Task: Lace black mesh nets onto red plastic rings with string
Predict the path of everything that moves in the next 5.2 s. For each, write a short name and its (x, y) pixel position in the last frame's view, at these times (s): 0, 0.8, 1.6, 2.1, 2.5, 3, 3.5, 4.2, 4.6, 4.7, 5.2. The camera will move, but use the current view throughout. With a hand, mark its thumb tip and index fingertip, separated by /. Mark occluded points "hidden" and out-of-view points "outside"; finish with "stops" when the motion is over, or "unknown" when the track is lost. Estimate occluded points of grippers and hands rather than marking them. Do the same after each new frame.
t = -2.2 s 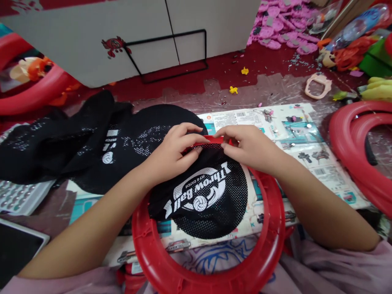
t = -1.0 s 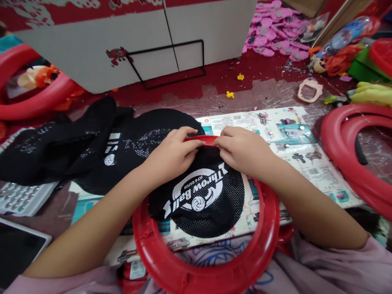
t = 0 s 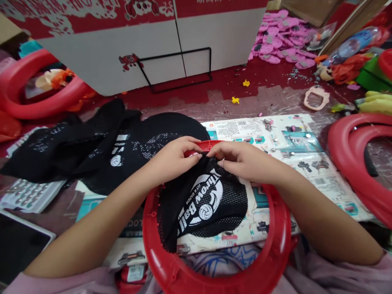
left hand: (199, 155)/(204, 155) (200, 150)/(197, 154) (205, 159)/(212, 153) (206, 161)/(215, 153) (205, 160)/(215, 152) (201, 155)/(212, 152) (197, 158)/(204, 145) (203, 159)/(214, 148) stops
right hand: (221, 164)/(207, 160) (216, 161)/(207, 156) (226, 155)/(218, 156) (225, 152)/(219, 152) (224, 151)/(219, 151) (224, 156)/(220, 157) (225, 158)/(219, 158) (226, 150)/(220, 150) (226, 149)/(222, 149) (225, 149)/(223, 150) (224, 150)/(225, 152)

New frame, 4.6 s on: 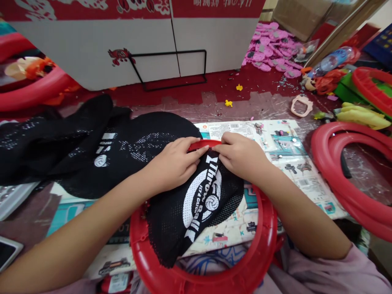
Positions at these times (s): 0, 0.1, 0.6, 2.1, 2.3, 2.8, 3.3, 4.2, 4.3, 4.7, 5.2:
black Throw Ball mesh net: (193, 201) (193, 200) (193, 201) (190, 215) stops
left hand: (196, 160)/(208, 147) (196, 160)/(208, 147) (196, 160)/(208, 148) (195, 150)/(201, 146) (196, 151)/(196, 155) (195, 151)/(192, 156) (195, 148)/(193, 152) (193, 148)/(191, 154) (193, 147)/(191, 153) (193, 147)/(191, 153) (192, 155)/(197, 147)
right hand: (219, 151)/(214, 151) (218, 151)/(216, 152) (217, 152)/(218, 154) (214, 154)/(205, 155) (212, 157)/(202, 159) (211, 158)/(204, 159) (211, 154)/(207, 154) (211, 154)/(206, 153) (211, 154)/(207, 153) (209, 153)/(207, 153) (219, 166)/(212, 168)

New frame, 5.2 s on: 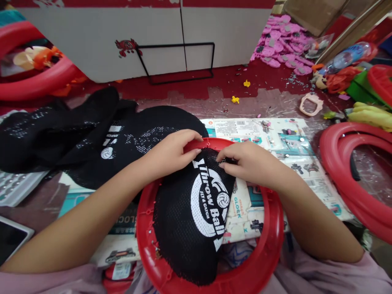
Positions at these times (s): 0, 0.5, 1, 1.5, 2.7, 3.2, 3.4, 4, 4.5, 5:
black Throw Ball mesh net: (194, 212) (191, 215) (190, 216) (190, 217) (191, 214) (195, 208) (202, 209) (205, 217) stops
left hand: (197, 150)/(203, 142) (202, 149)/(206, 153) (201, 146)/(197, 154) (199, 148)/(196, 155) (203, 155)/(215, 149) (198, 149)/(205, 145) (192, 152)/(195, 149) (206, 151)/(210, 151) (204, 149)/(203, 152) (204, 148)/(199, 154)
right hand: (225, 163)/(218, 164) (221, 155)/(210, 156) (219, 153)/(211, 153) (221, 158)/(214, 158) (225, 147)/(224, 152) (223, 150)/(227, 158) (218, 162)/(223, 164) (225, 156)/(216, 154) (219, 154)/(210, 154) (221, 153)/(209, 152)

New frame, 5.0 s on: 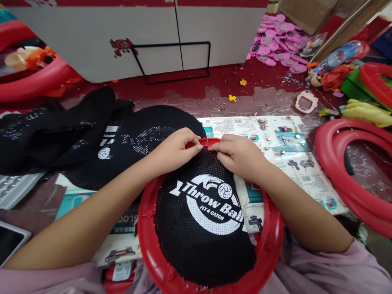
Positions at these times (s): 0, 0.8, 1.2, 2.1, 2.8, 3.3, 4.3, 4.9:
left hand: (202, 146)/(197, 152) (199, 149)/(202, 147) (202, 156)/(213, 147) (197, 152)/(203, 135) (204, 153)/(206, 153) (204, 149)/(201, 152) (203, 150)/(208, 144) (205, 156)/(216, 149)
right hand: (218, 151)/(206, 150) (218, 152)/(213, 151) (222, 145)/(223, 151) (215, 162)/(220, 163) (221, 157)/(215, 156) (222, 154)/(211, 158) (225, 150)/(215, 145) (225, 146)/(219, 138)

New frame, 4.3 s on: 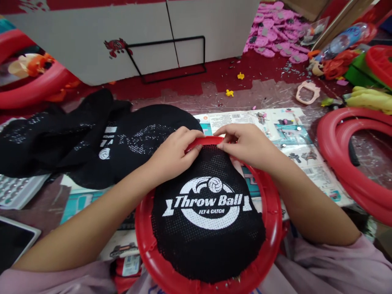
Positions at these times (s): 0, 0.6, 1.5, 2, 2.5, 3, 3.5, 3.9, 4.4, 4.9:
left hand: (201, 147)/(206, 141) (203, 152)/(214, 145) (201, 147)/(207, 141) (200, 144)/(198, 149) (201, 145)/(197, 149) (200, 150)/(204, 143) (200, 153)/(214, 147) (201, 152)/(212, 148) (193, 149)/(194, 138) (202, 148)/(203, 152)
right hand: (222, 146)/(212, 141) (223, 142)/(217, 134) (221, 159)/(221, 164) (218, 151)/(206, 152) (217, 151)/(209, 152) (221, 147)/(212, 138) (223, 146)/(215, 137) (221, 147)/(215, 139) (222, 158)/(226, 162) (220, 153)/(219, 157)

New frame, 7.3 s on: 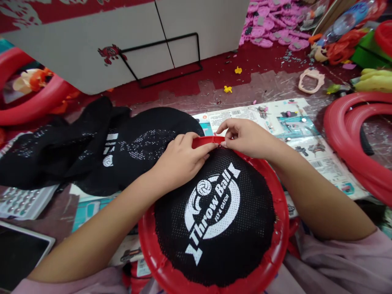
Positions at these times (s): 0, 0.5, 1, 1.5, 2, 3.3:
red plastic ring: (213, 218) (208, 211) (214, 215) (212, 219) (213, 219) (212, 216)
black Throw Ball mesh net: (214, 215) (210, 205) (216, 212) (213, 217) (214, 214) (214, 213)
left hand: (205, 155)/(215, 144) (191, 145)/(194, 126) (205, 153)/(212, 146) (200, 147)/(199, 151) (198, 142)/(197, 149) (205, 154)/(216, 144)
right hand: (226, 143)/(216, 136) (223, 149)/(230, 155) (224, 149)/(223, 153) (217, 151)/(213, 155) (215, 146)/(210, 149) (222, 141)/(217, 133)

